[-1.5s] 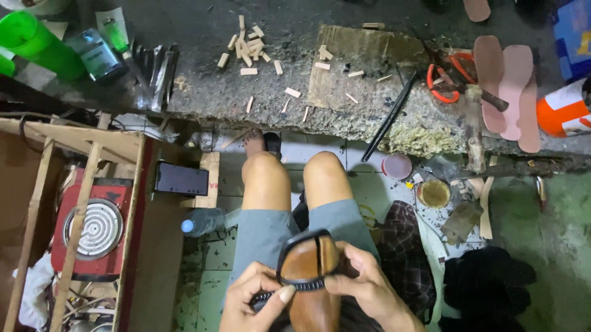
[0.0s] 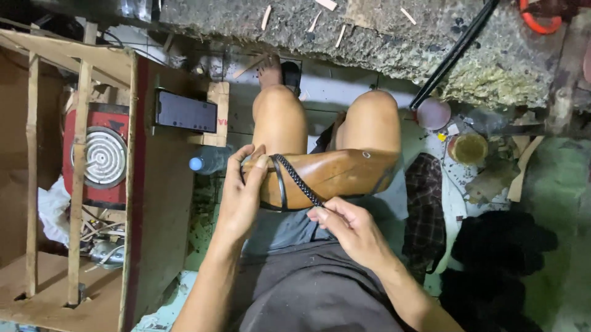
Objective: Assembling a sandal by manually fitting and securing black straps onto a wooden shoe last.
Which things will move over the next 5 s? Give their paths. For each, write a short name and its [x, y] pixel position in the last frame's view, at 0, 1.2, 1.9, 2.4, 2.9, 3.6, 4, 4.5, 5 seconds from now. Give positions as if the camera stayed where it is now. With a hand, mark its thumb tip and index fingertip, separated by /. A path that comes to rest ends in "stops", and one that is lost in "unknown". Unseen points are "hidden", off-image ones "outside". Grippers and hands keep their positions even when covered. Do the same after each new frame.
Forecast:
wooden shoe last with sandal: [319, 177] [362, 144] [368, 139] [357, 137] [337, 125] [334, 123] [304, 172] [326, 175] [328, 171]
hammer with wooden handle: [565, 83] [565, 83] [565, 83] [565, 83] outside [418, 155] [359, 187] [412, 268] [454, 208]
braided black strap: [297, 180] [323, 163] [327, 160] [320, 138] hidden hidden hidden hidden hidden
left hand: [263, 160]/[255, 146] [324, 175]/[322, 141] [325, 169]/[327, 139] [330, 154]/[313, 130] [310, 105]/[301, 99] [331, 128]/[299, 105] [306, 126]/[283, 125] [359, 96]/[352, 98] [356, 97]/[347, 96]
right hand: [322, 210]/[316, 220] [328, 186]/[321, 201] [331, 184]/[320, 194] [324, 188]/[326, 204] [582, 59]/outside [398, 163]/[382, 161] [356, 205]/[353, 178] [391, 256]/[392, 257] [409, 221]/[399, 211]

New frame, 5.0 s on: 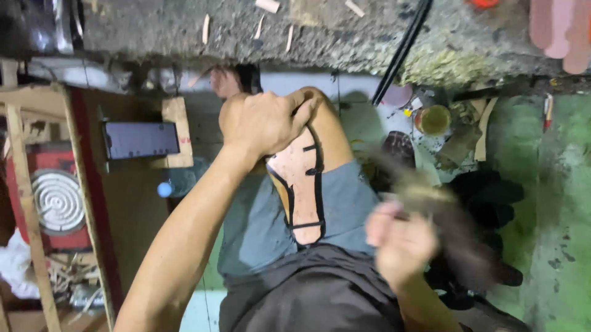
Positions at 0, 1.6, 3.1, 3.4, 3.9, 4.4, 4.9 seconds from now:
wooden shoe last with sandal: [299, 183] [304, 193] [283, 203] [287, 196] [342, 248] [348, 238] [348, 238]
hammer with wooden handle: [425, 207] [330, 181] [507, 63] [507, 63] [507, 63] [488, 40] [519, 27]
braided black strap: hidden hidden [261, 184] [278, 168] [337, 232] [351, 226] [351, 226]
left hand: [314, 105]/[306, 103] [311, 123]/[314, 117] [180, 200]/[258, 150] [236, 186]/[288, 165] [319, 225]/[340, 221] [313, 189]/[317, 194] [335, 95]/[336, 112]
right hand: [386, 221]/[375, 211] [333, 193]/[324, 182] [316, 271]/[338, 229] [354, 286]/[335, 226] [363, 219]/[369, 223] [490, 72]/[511, 55] [494, 59]/[507, 56]

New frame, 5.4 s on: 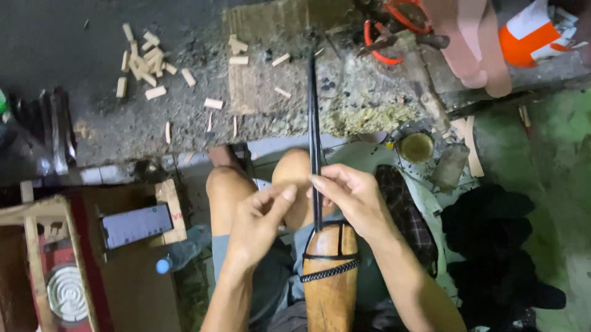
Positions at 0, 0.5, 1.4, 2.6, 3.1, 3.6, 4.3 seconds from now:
thin black strap: [312, 138] [287, 178] [273, 155] [272, 237] [281, 263] [315, 322] [281, 270]
thin black strap: [318, 138] [295, 172] [355, 150] [322, 111] stops
left hand: [300, 189]/[301, 199] [293, 197]/[294, 191] [262, 145]/[258, 146] [249, 228]/[239, 240] [266, 269]/[277, 275] [291, 328]/[296, 320] [248, 258]/[251, 264]
right hand: [311, 179]/[309, 179] [300, 210]/[300, 208] [378, 192]/[377, 213] [343, 245]/[334, 260] [355, 273]/[358, 283] [368, 316]/[370, 314] [367, 277]/[365, 287]

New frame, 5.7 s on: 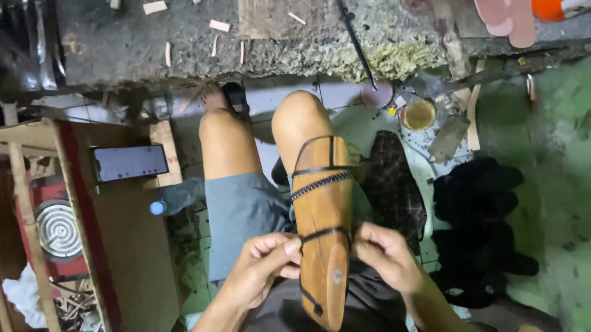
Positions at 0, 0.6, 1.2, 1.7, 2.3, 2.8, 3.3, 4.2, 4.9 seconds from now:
wooden shoe last with sandal: [323, 226] [323, 226] [324, 219] [328, 201] [300, 195] [271, 142] [271, 139] [270, 134] [270, 130]
thin black strap: [323, 231] [318, 232] [324, 222] [327, 198] [291, 195] [257, 143] [259, 145] [265, 140] [264, 136]
braided black strap: [321, 184] [321, 184] [319, 180] [323, 165] [340, 144] [314, 119] [313, 112] [310, 109] [308, 104]
left hand: [295, 241]/[301, 254] [287, 245]/[296, 243] [299, 247]/[306, 250] [303, 238]/[322, 223] [270, 222]/[276, 211] [254, 180]/[251, 153] [256, 177]/[251, 149] [261, 172]/[261, 146] [264, 167]/[259, 143]
right hand: [355, 240]/[361, 251] [347, 241]/[353, 250] [355, 232]/[340, 227] unknown

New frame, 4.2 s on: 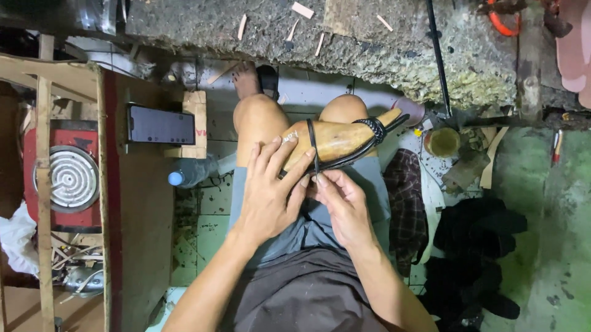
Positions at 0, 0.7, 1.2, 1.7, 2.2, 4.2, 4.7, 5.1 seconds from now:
wooden shoe last with sandal: [331, 145] [330, 141] [328, 144] [306, 157] [327, 157] [313, 144] [307, 140] [307, 141]
hammer with wooden handle: [530, 60] [530, 60] [530, 60] [530, 60] [530, 60] [404, 152] [430, 209] [348, 181]
thin black strap: [313, 146] [310, 141] [309, 143] [332, 156] [327, 165] [326, 135] stops
left hand: [307, 179]/[314, 153] [311, 175]/[311, 149] [312, 175]/[298, 145] [230, 209]/[201, 187] [325, 186]/[331, 158] [331, 152]/[322, 116] [326, 175]/[315, 122] [327, 177]/[314, 120]
right hand: [319, 178]/[315, 175] [318, 169]/[315, 177] [314, 167]/[314, 174] [336, 182]/[357, 181] [336, 213]/[350, 215] [399, 172]/[410, 174] [381, 199]/[374, 189] [346, 206]/[353, 186]

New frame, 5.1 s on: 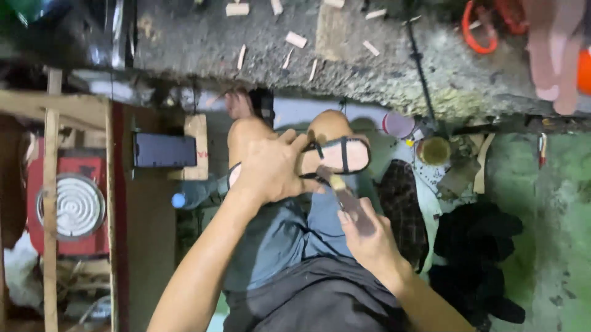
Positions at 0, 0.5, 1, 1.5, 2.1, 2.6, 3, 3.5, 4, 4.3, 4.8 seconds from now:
wooden shoe last with sandal: [305, 160] [306, 163] [307, 163] [300, 187] [278, 242] [295, 223] [293, 186] [295, 179] [303, 184] [302, 181] [300, 190]
hammer with wooden handle: [345, 196] [445, 252] [358, 163] [483, 92] stops
thin black strap: [319, 152] [321, 162] [320, 162] [295, 190] [289, 250] [309, 237] [301, 194] [301, 190] [309, 189] [308, 188] [305, 207]
braided black strap: hidden hidden hidden hidden [242, 216] [269, 189] [280, 158] [285, 152] [295, 155] [291, 154] [297, 148]
left hand: [326, 193]/[310, 139] [329, 192]/[306, 139] [325, 186]/[316, 135] [310, 214]/[290, 175] [212, 211]/[205, 158] [226, 209]/[310, 182] [249, 171]/[306, 160] [253, 162]/[311, 154] [268, 161]/[313, 155] [259, 163]/[312, 156] [265, 167]/[321, 158]
right hand: [345, 219]/[350, 200] [389, 223]/[376, 217] [359, 176]/[370, 189] [394, 152]/[374, 151] [313, 288]/[317, 225] [311, 278]/[341, 242] [301, 248]/[333, 217] [312, 253]/[333, 206] [338, 234]/[341, 201] [307, 247]/[337, 205] [396, 208]/[388, 203]

